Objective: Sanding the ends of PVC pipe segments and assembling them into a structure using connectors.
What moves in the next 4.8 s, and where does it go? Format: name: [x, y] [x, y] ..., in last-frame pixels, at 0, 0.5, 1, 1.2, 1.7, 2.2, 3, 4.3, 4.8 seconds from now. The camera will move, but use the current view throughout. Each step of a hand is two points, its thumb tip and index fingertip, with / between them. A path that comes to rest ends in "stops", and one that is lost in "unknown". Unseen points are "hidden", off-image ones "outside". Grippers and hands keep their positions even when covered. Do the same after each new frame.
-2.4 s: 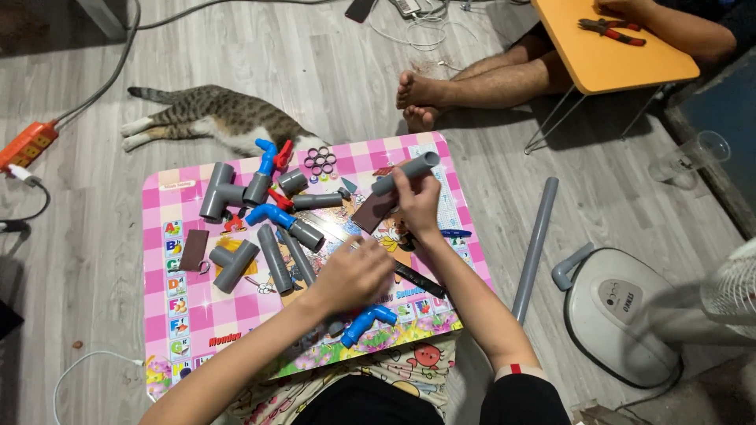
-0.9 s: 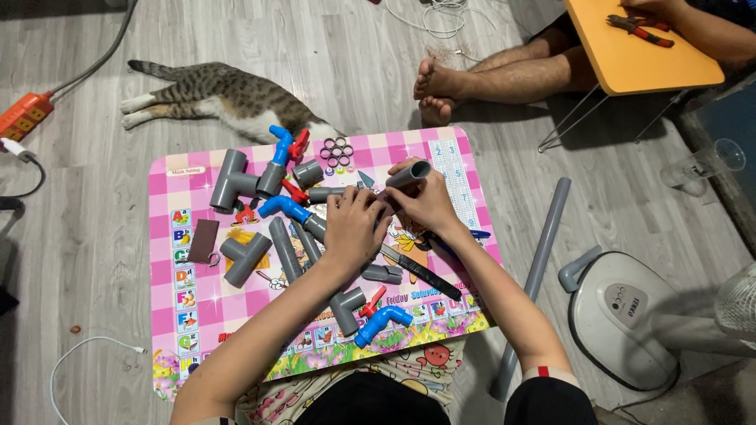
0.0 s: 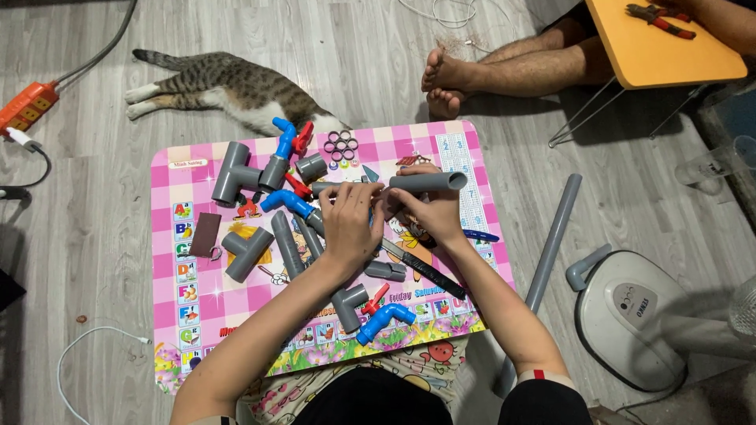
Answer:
brown sandpaper strip: [386, 198] [388, 197] [388, 196] [390, 196] [390, 196] [392, 196] [391, 196] [399, 203] [403, 195]
left hand: [380, 198]/[384, 186] [393, 202]/[390, 202] [398, 208]/[392, 212] [397, 208]/[391, 212] [399, 207]/[392, 209] [398, 205]/[390, 211] [400, 212]/[404, 213] [396, 207]/[397, 189] [400, 205]/[392, 183]
right hand: [391, 192]/[401, 174] [393, 196]/[399, 185] [400, 199]/[400, 188] [400, 199]/[401, 187] [400, 201]/[403, 189] [406, 192]/[406, 185] [408, 184]/[408, 182] [398, 194]/[408, 182] [408, 202]/[413, 184]

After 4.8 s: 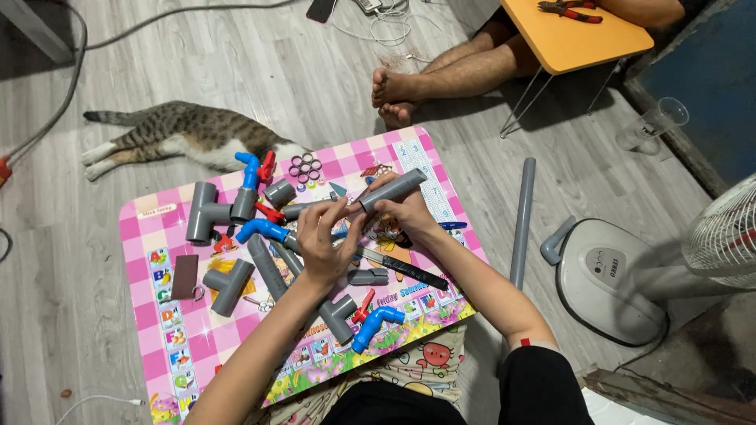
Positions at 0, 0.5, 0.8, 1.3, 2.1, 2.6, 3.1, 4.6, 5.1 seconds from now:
short gray PVC pipe with angled end: [392, 190] [380, 196] [386, 190] [407, 174] [401, 177] [395, 178] [392, 181] [383, 194] [380, 184]
brown sandpaper strip: [358, 203] [355, 202] [353, 203] [358, 207] [355, 208] [352, 208] [349, 211] [337, 216] [339, 214]
left hand: [360, 213]/[345, 194] [360, 220]/[353, 203] [355, 222]/[357, 216] [370, 227]/[372, 225] [378, 238]/[381, 235] [377, 244]/[372, 244] [370, 240]/[367, 239] [350, 234]/[350, 233] [342, 232]/[340, 220]
right hand: [367, 208]/[370, 191] [365, 206]/[358, 195] [371, 197]/[368, 191] [391, 170]/[388, 177] [377, 176]/[383, 180] [377, 177]/[379, 181] [374, 181]/[375, 183] [351, 209]/[359, 186] [356, 200]/[357, 191]

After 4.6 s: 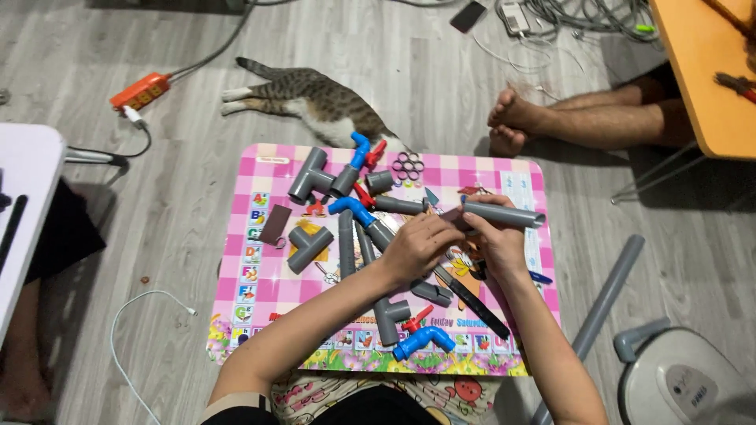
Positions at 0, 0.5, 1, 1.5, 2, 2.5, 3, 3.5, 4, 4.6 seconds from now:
short gray PVC pipe with angled end: [503, 215] [503, 205] [505, 213] [499, 213] [519, 211] [538, 195] [512, 216] [515, 210] [498, 281] [648, 237]
brown sandpaper strip: [456, 218] [458, 218] [477, 214] [482, 212] [482, 221] [494, 220] [489, 219] [485, 216] [495, 214] [486, 216]
left hand: [462, 239]/[461, 238] [452, 235]/[457, 223] [472, 231]/[479, 226] [475, 233]/[482, 226] [474, 228]/[476, 228] [481, 233]/[486, 230] [485, 230]/[484, 232] [486, 230]/[482, 232] [475, 237]/[474, 227] [472, 240]/[474, 225]
right hand: [466, 217]/[481, 199] [474, 210]/[476, 202] [485, 216]/[477, 212] [477, 220]/[474, 213] [496, 210]/[487, 205] [510, 202]/[504, 209] [486, 221]/[477, 220] [490, 213]/[479, 213] [485, 269]/[449, 220] [647, 220]/[670, 158]

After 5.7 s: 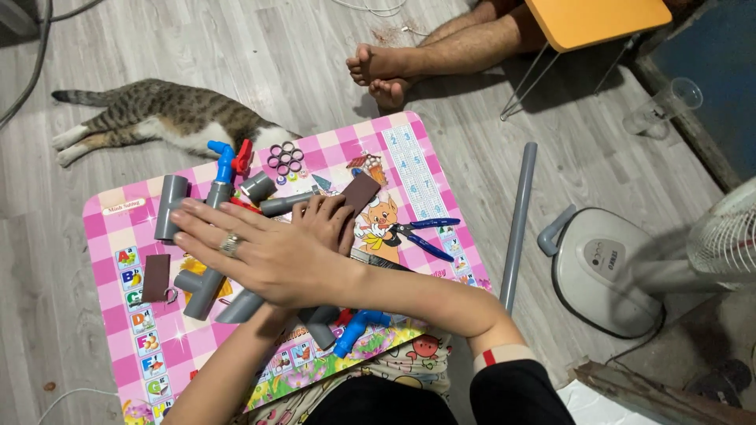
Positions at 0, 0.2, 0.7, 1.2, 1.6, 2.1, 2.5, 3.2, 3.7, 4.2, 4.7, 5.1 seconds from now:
short gray PVC pipe with angled end: [248, 302] [234, 275] [475, 141] [278, 232] [212, 272] [317, 190] [431, 102] [362, 175] [363, 186] [359, 186] [357, 188] [355, 192]
brown sandpaper strip: [357, 195] [356, 192] [359, 190] [363, 186] [356, 196] [351, 198] [352, 200] [346, 197] [346, 204] [337, 212] [335, 216] [340, 205]
left hand: [355, 219]/[352, 207] [353, 220]/[348, 208] [353, 216]/[351, 201] [349, 220]/[345, 208] [353, 224]/[348, 213] [347, 224]/[344, 214] [345, 225]/[342, 210] [348, 219]/[345, 209] [348, 224]/[341, 217] [310, 193]/[300, 172] [324, 207]/[305, 193] [337, 222]/[324, 208]
right hand: [231, 246]/[179, 230] [222, 240]/[176, 205] [477, 148]/[477, 80] [266, 192]/[230, 155] [192, 237]/[159, 220] [381, 51]/[413, 17] [397, 81]/[396, 51] [347, 198]/[362, 187] [351, 206]/[350, 188] [347, 211]/[348, 193] stops

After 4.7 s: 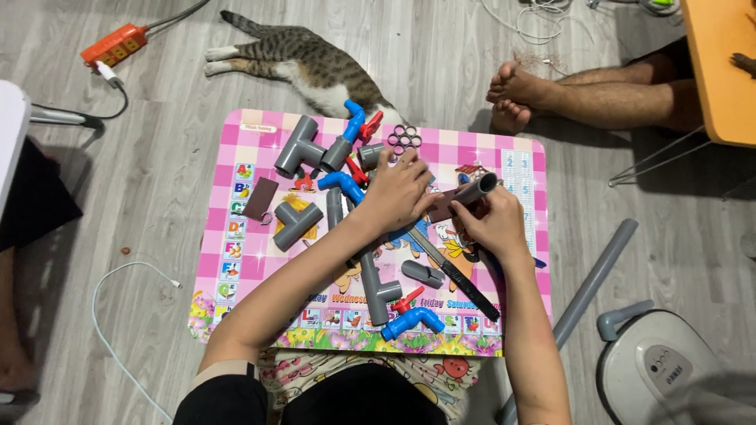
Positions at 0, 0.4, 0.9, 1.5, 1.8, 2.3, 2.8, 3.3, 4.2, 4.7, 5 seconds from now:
left hand: [441, 193]/[426, 175] [445, 211]/[438, 194] [450, 223]/[440, 204] [450, 217]/[441, 200] [446, 217]/[440, 200] [445, 220]/[437, 200] [449, 222]/[438, 203] [449, 221]/[436, 205] [447, 222]/[435, 205] [442, 221]/[432, 204] [440, 224]/[428, 205]

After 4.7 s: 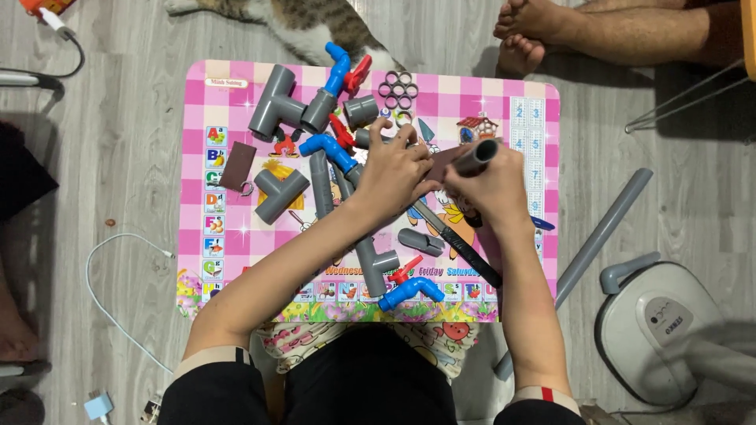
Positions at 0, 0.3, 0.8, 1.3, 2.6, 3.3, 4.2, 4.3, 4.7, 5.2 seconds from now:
short gray PVC pipe with angled end: [475, 158] [475, 160] [463, 156] [482, 145] [474, 145] [467, 160] [470, 159] [483, 149] [466, 143] [472, 150]
left hand: [442, 182]/[430, 163] [439, 185]/[425, 164] [439, 186]/[427, 165] [444, 184]/[427, 167] [448, 180]/[432, 162] [443, 181]/[430, 165] [442, 181]/[431, 163] [441, 181]/[429, 163] [439, 182]/[428, 164] [433, 184]/[430, 145]
right hand: [443, 163]/[458, 156] [441, 166]/[458, 158] [437, 163]/[449, 154] [453, 157]/[463, 147] [451, 159]/[461, 143] [444, 171]/[457, 152] [440, 165]/[456, 149] [449, 159]/[464, 146] [444, 154]/[457, 136] [438, 163]/[452, 141]

